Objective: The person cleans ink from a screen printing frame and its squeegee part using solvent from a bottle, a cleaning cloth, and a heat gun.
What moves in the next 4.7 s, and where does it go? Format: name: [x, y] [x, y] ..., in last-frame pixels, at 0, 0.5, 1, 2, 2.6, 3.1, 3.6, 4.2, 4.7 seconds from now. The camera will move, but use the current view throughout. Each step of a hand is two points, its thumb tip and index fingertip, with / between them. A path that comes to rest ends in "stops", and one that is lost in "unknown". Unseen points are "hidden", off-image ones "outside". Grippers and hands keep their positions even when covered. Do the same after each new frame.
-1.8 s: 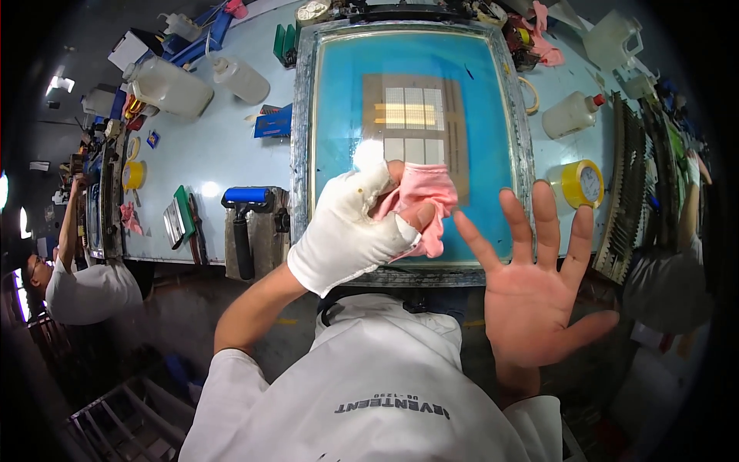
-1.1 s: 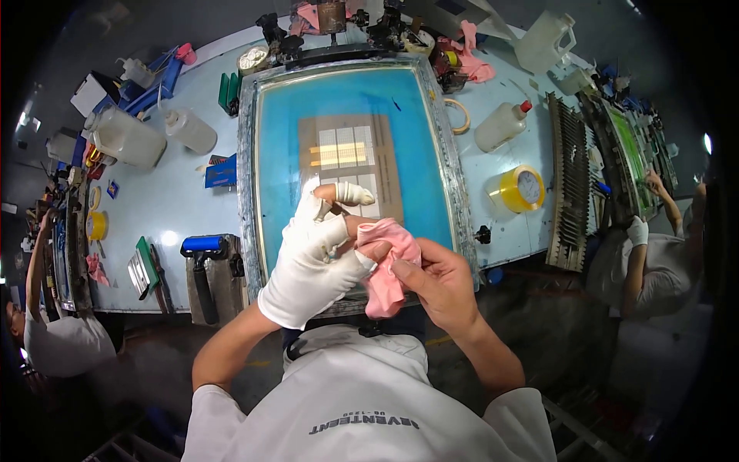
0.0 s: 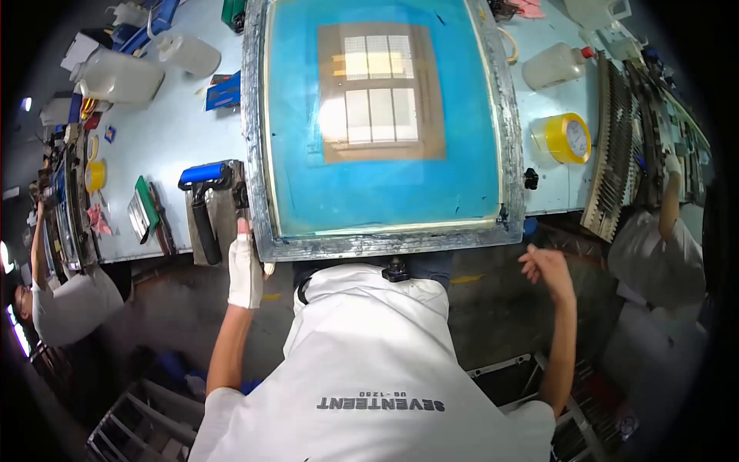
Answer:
chrome heat gun: hidden hidden hidden hidden hidden [549, 165] [447, 103] [509, 133] [563, 169]
green squeegee with metal handle: [143, 209] [143, 209] [143, 209] [143, 209] [143, 209] [143, 209] [159, 195] [157, 192] [167, 191]
left hand: [237, 220]/[269, 233] [225, 224]/[253, 226] [247, 260]/[283, 276] [202, 213]/[178, 190] [198, 201]/[179, 177] [210, 181]/[183, 159] [137, 219]/[125, 224] [131, 216]/[125, 216] [136, 212]/[147, 207]
right hand: [530, 246]/[522, 261] [475, 239]/[474, 243] [462, 215]/[462, 214] [460, 169]/[463, 168] [500, 257]/[506, 250] [543, 256]/[527, 244] [534, 205]/[515, 182] [462, 182]/[432, 178] [500, 235]/[505, 225]

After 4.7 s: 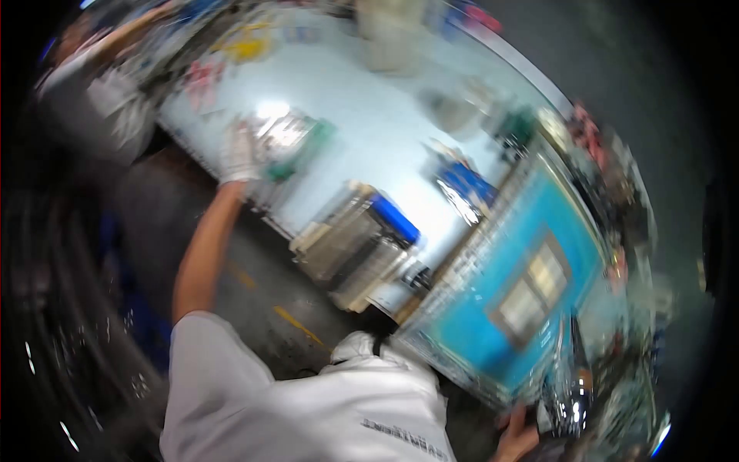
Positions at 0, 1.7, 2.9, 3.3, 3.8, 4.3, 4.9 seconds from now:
blue screen printing frame: [525, 291] [525, 291] [487, 256] [510, 275] [490, 256] [519, 292] [519, 292]
chrome heat gun: [566, 393] [520, 395] [483, 418] hidden hidden hidden hidden
yellow packing tape roll: [566, 362] [566, 362] [566, 362] [566, 362] [566, 362] [570, 372] [493, 404]
left hand: [251, 126]/[260, 132] [533, 279]/[561, 270] [365, 264]/[367, 259] [372, 259]/[381, 274] [371, 275]/[351, 298] [450, 342]/[427, 321] [473, 406]/[519, 380]
right hand: [515, 405]/[517, 400] [492, 414]/[492, 400] [473, 420]/[469, 417] [467, 362]/[465, 361] [486, 403]/[488, 398] [561, 386]/[568, 375] [503, 422]/[500, 395]

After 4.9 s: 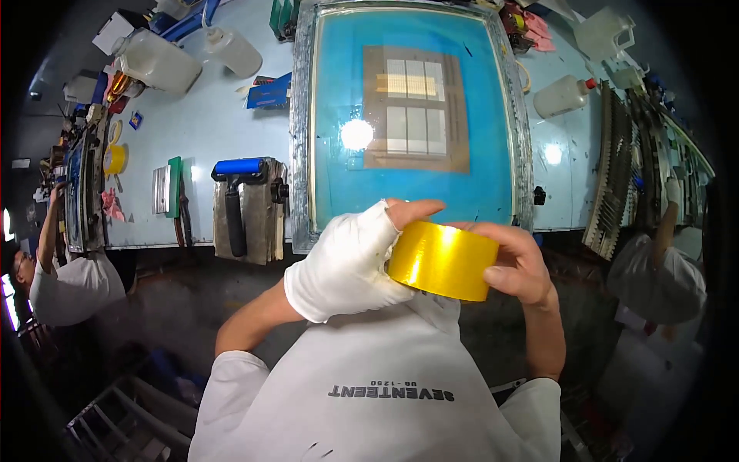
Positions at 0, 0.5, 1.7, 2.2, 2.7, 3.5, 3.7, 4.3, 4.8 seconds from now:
yellow packing tape roll: [442, 261] [431, 270] [433, 253] [426, 261] [428, 262] [428, 260] [427, 261] [424, 257] [416, 256]
left hand: [422, 278]/[438, 207] [414, 278]/[425, 211] [405, 252]/[418, 197] [419, 269]/[406, 200] [410, 268]/[404, 212] [406, 268]/[394, 212] [406, 266]/[396, 211] [405, 268]/[397, 208] [400, 264]/[400, 207]
right hand: [484, 278]/[457, 244] [476, 278]/[451, 255] [477, 266]/[445, 249] [480, 273]/[449, 256] [489, 261]/[450, 256] [491, 261]/[452, 251] [485, 259]/[452, 249] [479, 260]/[487, 231] [477, 276]/[486, 264]

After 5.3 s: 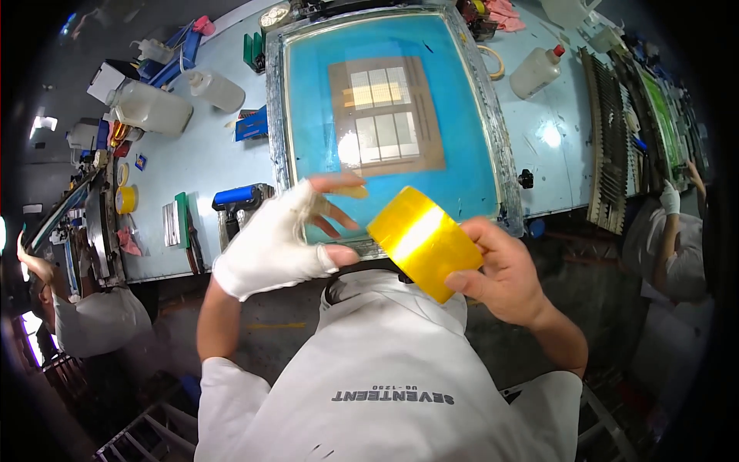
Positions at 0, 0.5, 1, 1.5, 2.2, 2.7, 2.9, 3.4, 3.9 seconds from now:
yellow packing tape roll: [424, 244] [451, 242] [555, 145] [525, 135] stops
clear tape strip: hidden hidden [443, 123] [408, 153] [423, 142] [428, 120] [429, 131] [428, 135] [427, 140]
left hand: [375, 268]/[368, 191] [415, 237]/[416, 225] [335, 100]/[320, 119] [315, 141]/[297, 151] [333, 137]/[313, 144] [334, 139]/[315, 145] [335, 137]/[321, 139] [338, 133]/[325, 138] [340, 133]/[320, 142]
right hand: [440, 286]/[441, 250] [443, 274]/[459, 238] [544, 134]/[561, 144] [507, 125]/[523, 144] [494, 104]/[494, 100] [516, 98]/[520, 102] [512, 127]/[515, 139] [514, 149]/[523, 156] [510, 159]/[522, 163]

